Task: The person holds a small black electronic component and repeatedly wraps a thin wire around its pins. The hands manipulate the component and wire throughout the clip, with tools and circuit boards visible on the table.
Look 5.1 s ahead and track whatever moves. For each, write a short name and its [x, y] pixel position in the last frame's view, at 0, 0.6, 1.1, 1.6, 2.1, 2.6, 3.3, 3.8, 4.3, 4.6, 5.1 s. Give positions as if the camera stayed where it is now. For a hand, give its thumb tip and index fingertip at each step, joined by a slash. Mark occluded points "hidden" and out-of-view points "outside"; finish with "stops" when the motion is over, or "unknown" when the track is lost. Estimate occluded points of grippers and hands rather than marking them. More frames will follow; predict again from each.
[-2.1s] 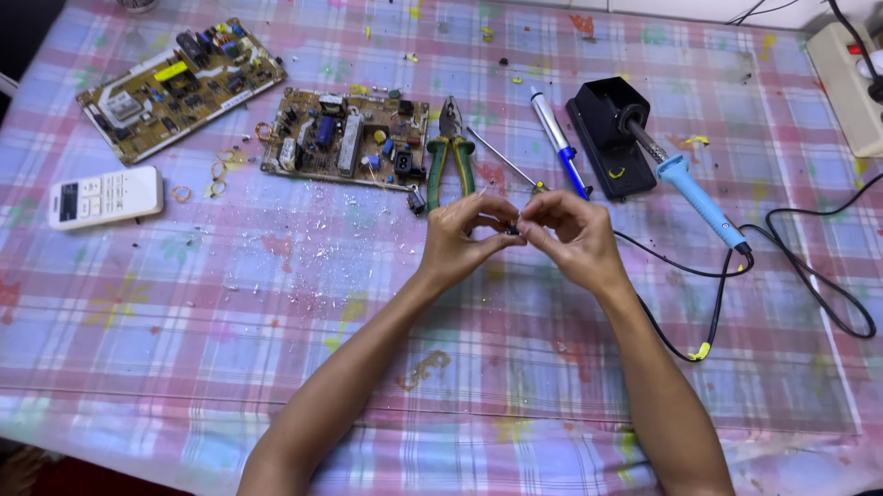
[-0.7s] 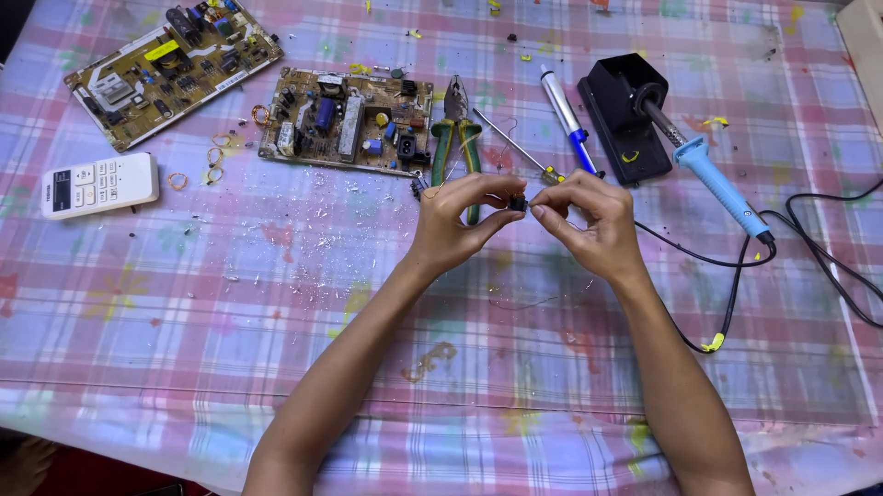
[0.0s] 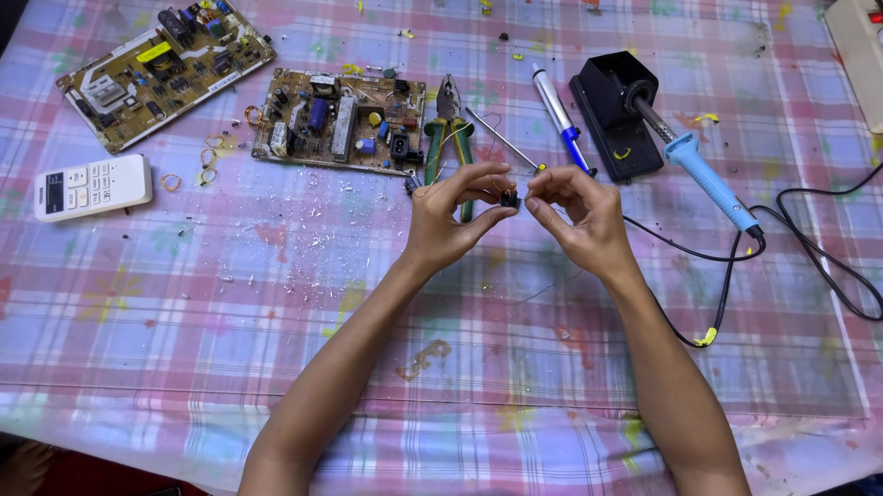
small black coil component: [509, 200] [509, 197] [506, 199] [509, 192] [515, 196] [510, 203] [521, 215] [532, 221] [524, 211] [533, 224] [518, 196]
thin copper wire: [541, 291] [524, 284] [534, 296] [522, 184] [521, 179] [477, 250] [520, 169] [554, 246] [549, 261] [518, 253] [534, 176]
left hand: [517, 207]/[513, 168] [513, 200]/[509, 171] [515, 207]/[507, 171] [512, 199]/[508, 170] [516, 203]/[518, 171] [517, 209]/[528, 175] [522, 229]/[530, 177] [536, 237]/[542, 184] [527, 222]/[529, 175] [538, 241]/[531, 176] [509, 197]/[492, 193]
right hand: [529, 201]/[529, 183] [521, 198]/[524, 183] [521, 204]/[524, 199] [532, 195]/[526, 184] [525, 202]/[544, 195] [522, 202]/[523, 193] [519, 199]/[527, 198] [565, 166]/[554, 179] [549, 182]/[545, 195] [592, 166]/[572, 176] [592, 169]/[559, 163]

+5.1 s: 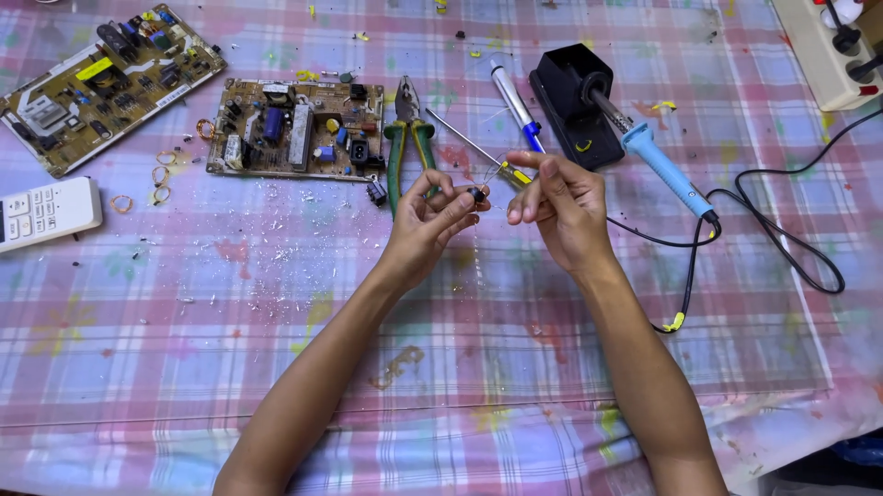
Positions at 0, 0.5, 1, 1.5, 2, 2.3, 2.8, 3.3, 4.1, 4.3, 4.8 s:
small black coil component: [477, 194] [485, 213] [489, 222] [460, 190] [439, 166] [436, 166] [465, 187] [467, 174] [465, 182] [468, 188] [470, 200]
thin copper wire: [491, 174] [506, 170] [535, 210] [499, 185] [473, 169] [398, 160] [424, 189] [402, 206] [414, 183] [484, 195] [494, 249]
left hand: [468, 196]/[452, 193] [489, 225]/[485, 180] [496, 232]/[505, 195] [469, 198]/[475, 172] [440, 180]/[428, 135] [432, 170]/[425, 133] [463, 192]/[450, 148] [439, 166]/[415, 136] [463, 191]/[444, 157] [470, 204]/[472, 203] [474, 208]/[477, 187]
right hand: [546, 163]/[515, 158] [575, 156]/[536, 150] [615, 141]/[580, 135] [578, 153]/[557, 158] [671, 150]/[624, 206] [477, 240]/[478, 235] [471, 206]/[473, 192] [487, 185]/[484, 179] [490, 188]/[487, 184] [490, 193]/[487, 188] [497, 191]/[495, 188]

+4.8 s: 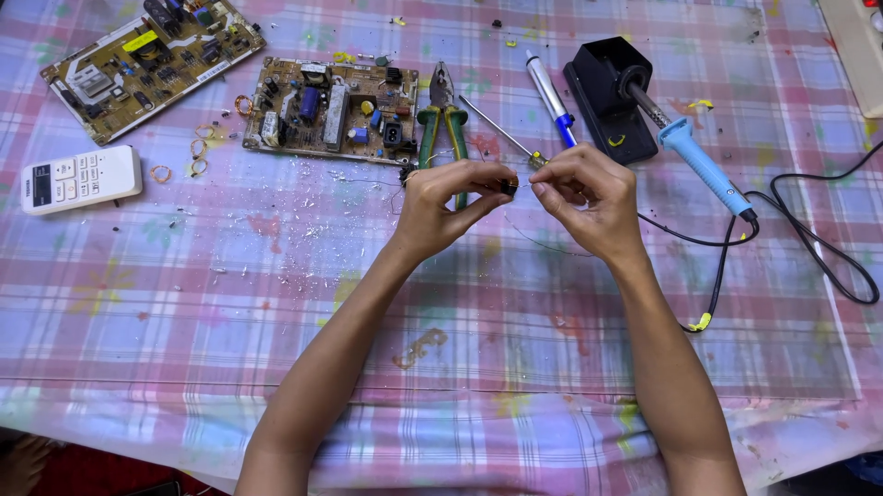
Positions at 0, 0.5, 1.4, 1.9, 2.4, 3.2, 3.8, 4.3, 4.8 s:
thin copper wire: [527, 237] [525, 191] [517, 191] [519, 182] [520, 187] [518, 176] [512, 234] [531, 254] [396, 203]

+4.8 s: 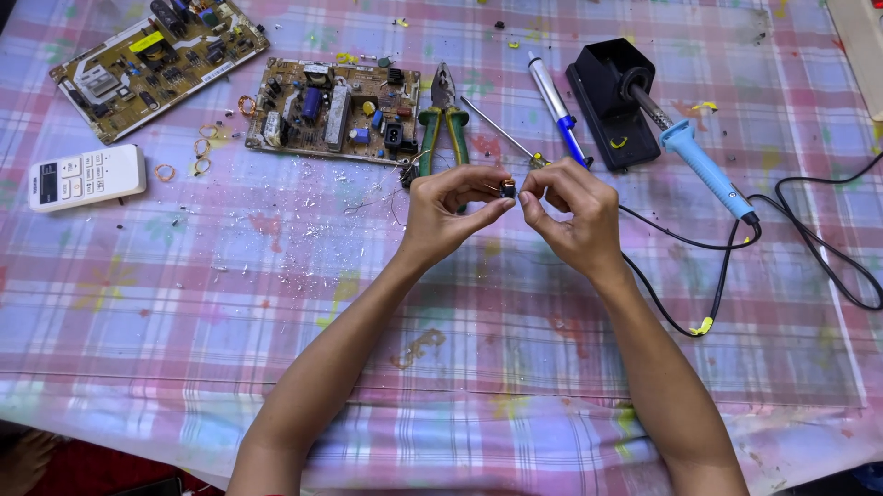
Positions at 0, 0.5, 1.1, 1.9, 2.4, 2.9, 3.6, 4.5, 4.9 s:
thin copper wire: [393, 204] [510, 246] [379, 198] [387, 198] [500, 233] [493, 234] [495, 236] [496, 239] [500, 230]
left hand: [512, 203]/[507, 172] [510, 205]/[509, 177] [501, 186]/[510, 158] [503, 182]/[508, 158] [507, 196]/[506, 170] [509, 196]/[505, 166] [509, 203]/[509, 174] [513, 206]/[509, 177] [509, 193]/[504, 162]

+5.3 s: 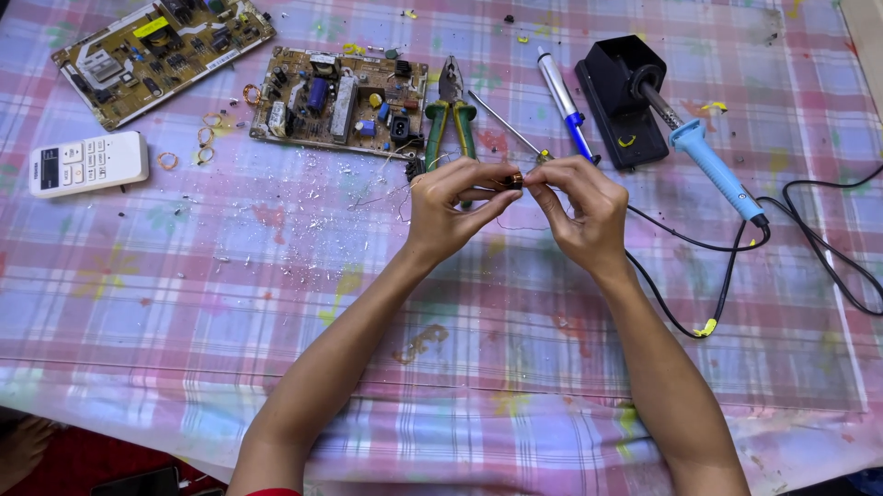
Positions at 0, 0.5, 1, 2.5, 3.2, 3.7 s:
small black coil component: [513, 180] [513, 184] [527, 195] [519, 185] stops
thin copper wire: [504, 226] [385, 188] [392, 192] [496, 237] [499, 225] [520, 214]
left hand: [517, 191]/[515, 164] [511, 189]/[517, 171] [530, 200]/[535, 184] [518, 196]/[519, 168] stops

